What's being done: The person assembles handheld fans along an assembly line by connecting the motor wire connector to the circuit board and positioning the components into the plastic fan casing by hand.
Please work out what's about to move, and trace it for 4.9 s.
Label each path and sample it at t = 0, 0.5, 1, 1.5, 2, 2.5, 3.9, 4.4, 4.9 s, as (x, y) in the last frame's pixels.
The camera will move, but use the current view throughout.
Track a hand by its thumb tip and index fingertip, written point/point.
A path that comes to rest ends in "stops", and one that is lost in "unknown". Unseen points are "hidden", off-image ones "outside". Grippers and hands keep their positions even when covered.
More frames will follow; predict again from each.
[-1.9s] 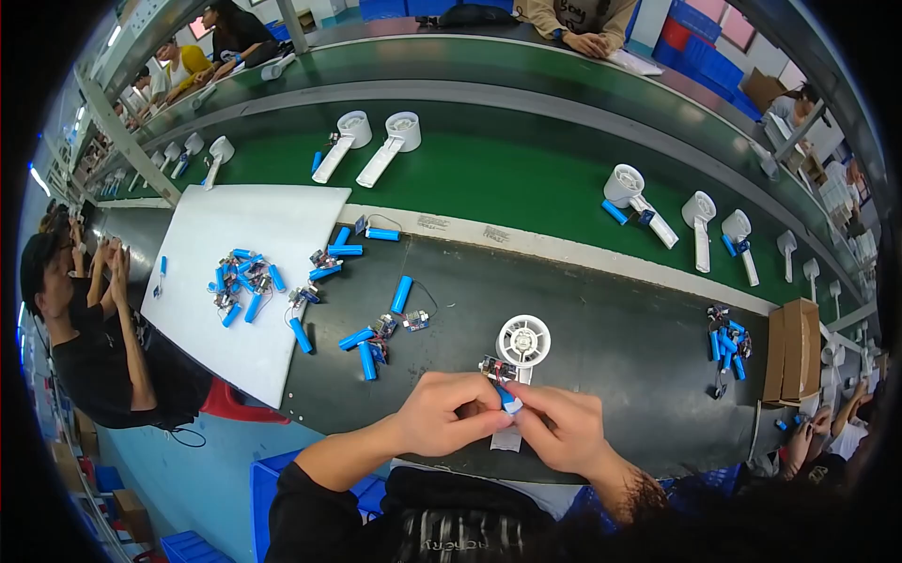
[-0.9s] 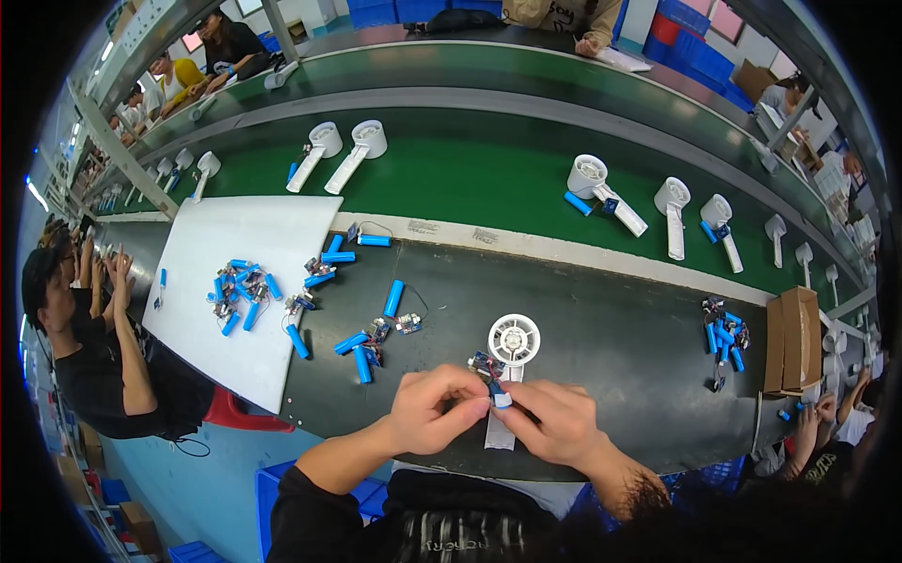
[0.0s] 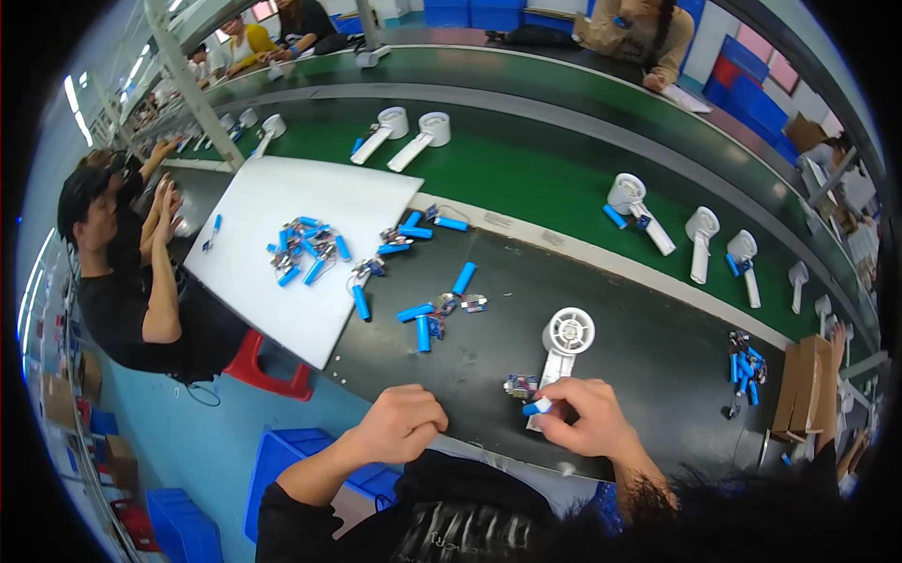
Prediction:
blue battery with circuit board: (528, 397) (505, 409) (527, 368) (504, 372) (491, 362) (519, 358) (536, 370) (546, 373) (549, 378)
left hand: (434, 423)/(433, 430) (503, 426)/(533, 378) (529, 386)/(538, 350) (496, 379)/(522, 352) (489, 357)/(475, 342) (520, 362)/(526, 345) (538, 384)/(544, 356) (538, 380)/(551, 353) (532, 381)/(552, 355)
right hand: (535, 424)/(537, 404) (519, 425)/(510, 400) (581, 390)/(578, 376) (558, 398)/(550, 383) (538, 385)/(537, 374) (540, 383)/(540, 374) (559, 375)/(563, 367) (556, 378)/(560, 373) (558, 383)/(565, 380)

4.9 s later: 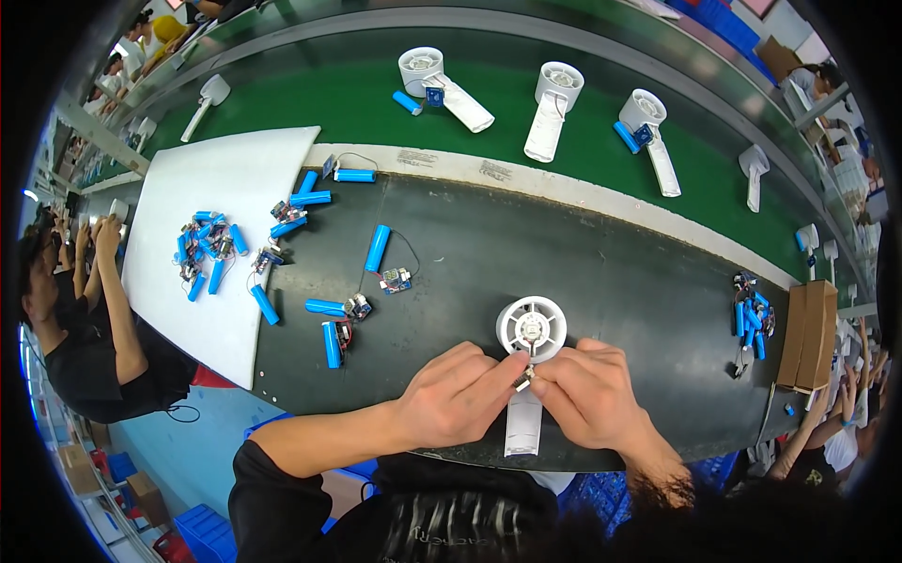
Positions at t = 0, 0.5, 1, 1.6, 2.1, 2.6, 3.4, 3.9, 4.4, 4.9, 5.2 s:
white plastic fan casing: (528, 362) (531, 360) (534, 365) (547, 361) (524, 347) (568, 353) (557, 350) (553, 344) (560, 342) stops
blue battery with circuit board: (523, 380) (521, 378) (528, 387) (536, 357) (493, 365) (531, 364) (534, 349) (539, 351) (542, 351) stops
left hand: (501, 381)/(522, 354) (500, 381)/(524, 352) (501, 390)/(526, 362) (511, 362)/(538, 337) (486, 353)/(505, 334) (524, 359)/(544, 338) (523, 355)/(541, 331) (526, 357)/(547, 333) (527, 357)/(548, 332) stops
right hand: (535, 384)/(543, 382) (537, 380)/(542, 380) (540, 391)/(544, 386) (545, 363)/(546, 356) (505, 353)/(518, 350) (551, 360)/(560, 352) (547, 371)/(559, 364) (556, 347)/(574, 341) (558, 353)/(567, 341) stops

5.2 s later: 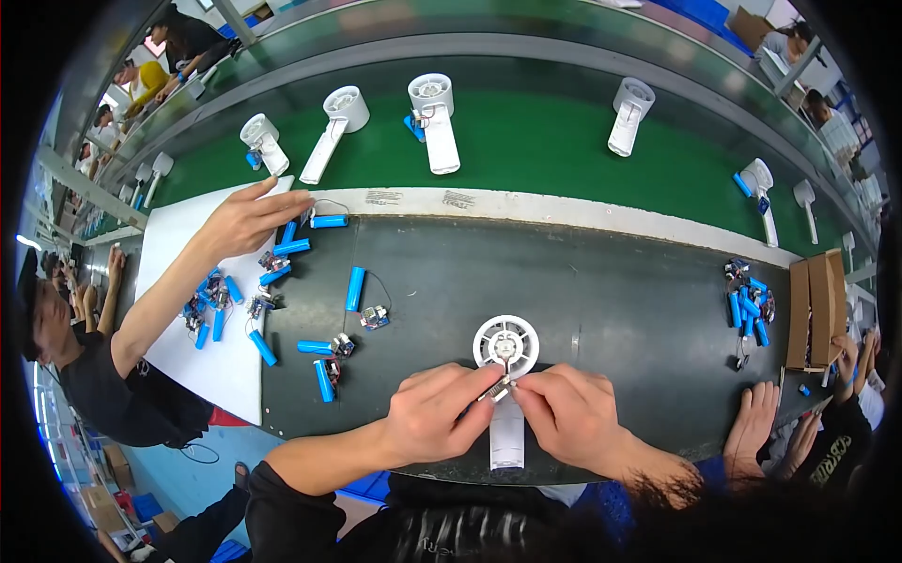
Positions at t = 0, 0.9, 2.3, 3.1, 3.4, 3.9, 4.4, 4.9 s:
white plastic fan casing: (506, 379) (506, 382) (512, 406) (500, 401) (501, 403) (502, 408) (506, 395) (506, 397)
blue battery with circuit board: (498, 390) (501, 398) (504, 427) (495, 420) (496, 429) (501, 435) (495, 414) (495, 416)
left hand: (479, 394)/(499, 365) (481, 400)/(501, 373) (482, 433)/(503, 406) (478, 429)/(494, 399) (478, 436)/(495, 409) (480, 441)/(500, 414) (475, 419)/(492, 395) (476, 422)/(494, 396)
right hand: (516, 389)/(522, 383) (514, 399)/(527, 400) (513, 427)/(523, 419) (510, 417)/(509, 404) (511, 424)/(510, 416) (507, 432)/(510, 418) (508, 410)/(511, 399) (510, 412)/(510, 399)

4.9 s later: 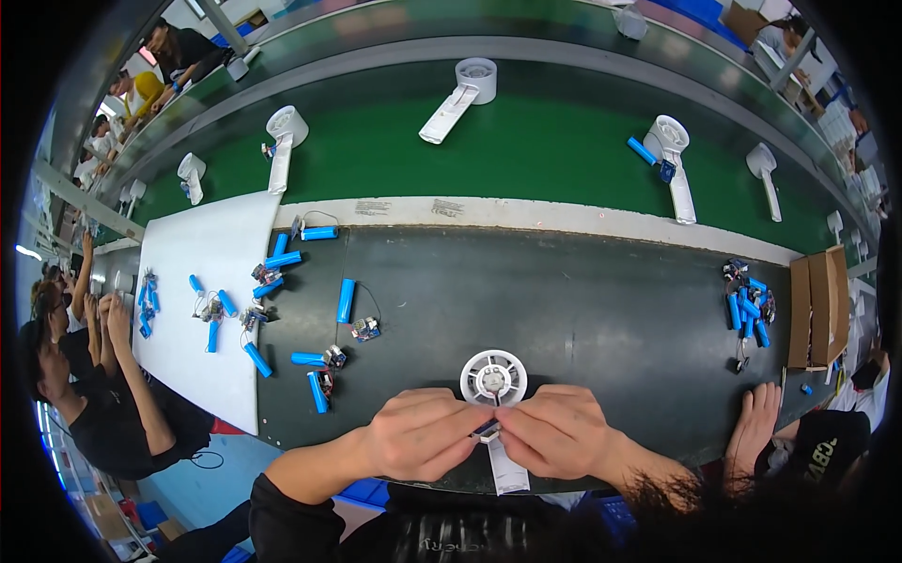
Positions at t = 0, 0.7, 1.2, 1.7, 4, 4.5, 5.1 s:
white plastic fan casing: (499, 410) (494, 414) (496, 417) (496, 419) (499, 456) (393, 410) (372, 114)
blue battery with circuit board: (488, 429) (489, 440) (491, 442) (489, 443) hidden (405, 412) (374, 144)
left hand: (469, 436)/(486, 409) (463, 443)/(482, 421) (464, 444)/(484, 426) (463, 446)/(483, 423) (502, 401)/(508, 385) (451, 331)/(454, 339) (392, 125)/(385, 132)
right hand: (504, 425)/(502, 412) (497, 440)/(497, 429) (497, 443)/(500, 433) (500, 443)/(498, 434) (552, 377)/(563, 376) (493, 324)/(496, 337) (421, 121)/(433, 135)

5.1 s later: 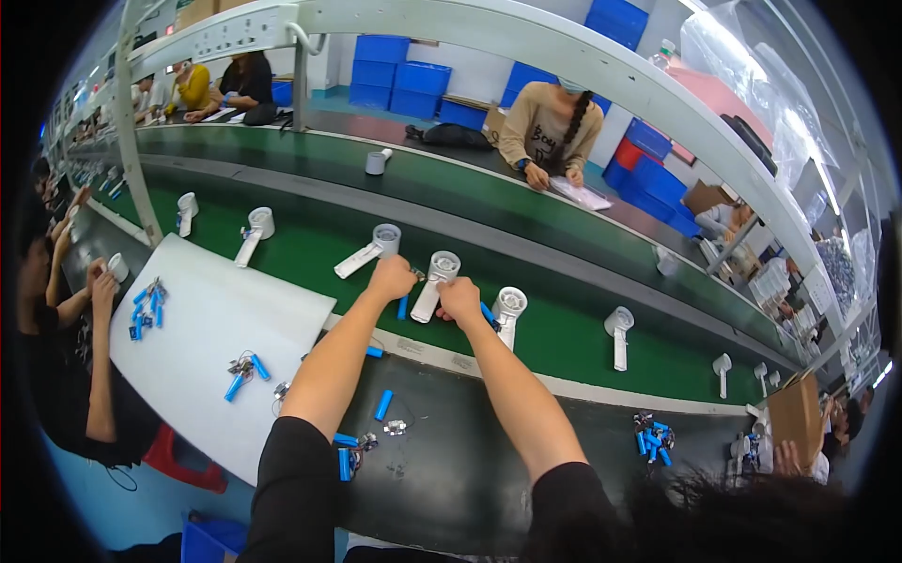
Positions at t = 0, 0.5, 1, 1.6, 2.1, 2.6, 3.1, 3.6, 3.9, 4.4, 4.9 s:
white plastic fan casing: (619, 335) (612, 327) (591, 366) (529, 484) (527, 484) (531, 483) (530, 482) (538, 480) stops
blue battery with circuit board: (389, 414) (389, 414) (402, 421) (462, 479) (465, 507) (455, 520) (464, 523) (502, 478) (508, 477) stops
left hand: (414, 277)/(405, 279) (391, 303)/(387, 296) (401, 432)/(410, 400) (464, 497)/(473, 481) (464, 518)/(472, 501) (452, 533)/(459, 520) (457, 538)/(469, 520) (506, 489)/(503, 472) (511, 487)/(510, 469) (510, 491)/(520, 473) (501, 490)/(516, 468)
right hand: (437, 283)/(440, 295) (589, 343)/(612, 333) (587, 389)/(609, 367) (548, 505)/(545, 480) (528, 505)/(522, 494) (531, 511)/(524, 503) (522, 496)/(526, 489) (533, 483)/(539, 482) (538, 477)/(544, 474) (529, 490)/(535, 483) (529, 491)/(534, 488)

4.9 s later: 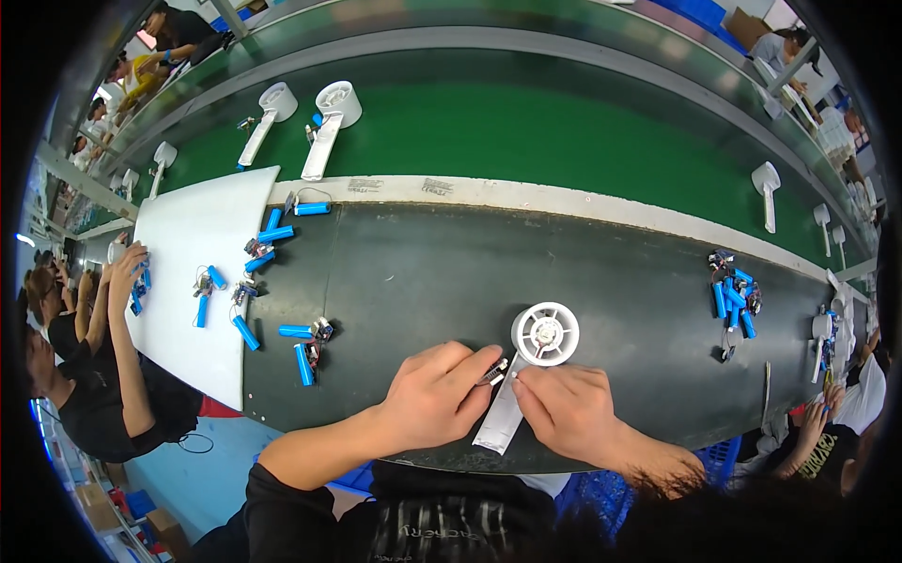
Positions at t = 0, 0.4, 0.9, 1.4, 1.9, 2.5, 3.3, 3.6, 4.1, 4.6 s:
white plastic fan casing: (530, 367) (531, 370) (535, 371) (539, 377) (538, 382) (540, 379) (539, 377) (538, 378) (535, 380) (533, 389)
blue battery with circuit board: (493, 373) (502, 385) (509, 386) (516, 392) (516, 403) (514, 404) (516, 404) (516, 401) (514, 407) (513, 416)
left hand: (480, 383)/(497, 350) (486, 393)/(510, 359) (486, 393)/(513, 361) (495, 401)/(515, 373) (497, 411)/(518, 382) (486, 409)/(514, 383) (491, 409)/(516, 381) (493, 407)/(512, 378) (494, 414)/(512, 387) (490, 425)/(508, 398)
right hand: (518, 387)/(524, 384) (523, 393)/(530, 390) (528, 396)/(532, 392) (538, 396)/(547, 401) (536, 402)/(546, 405) (526, 403)/(543, 401) (535, 407)/(538, 398) (535, 405)/(536, 398) (529, 406)/(545, 406) (530, 418)/(537, 414)

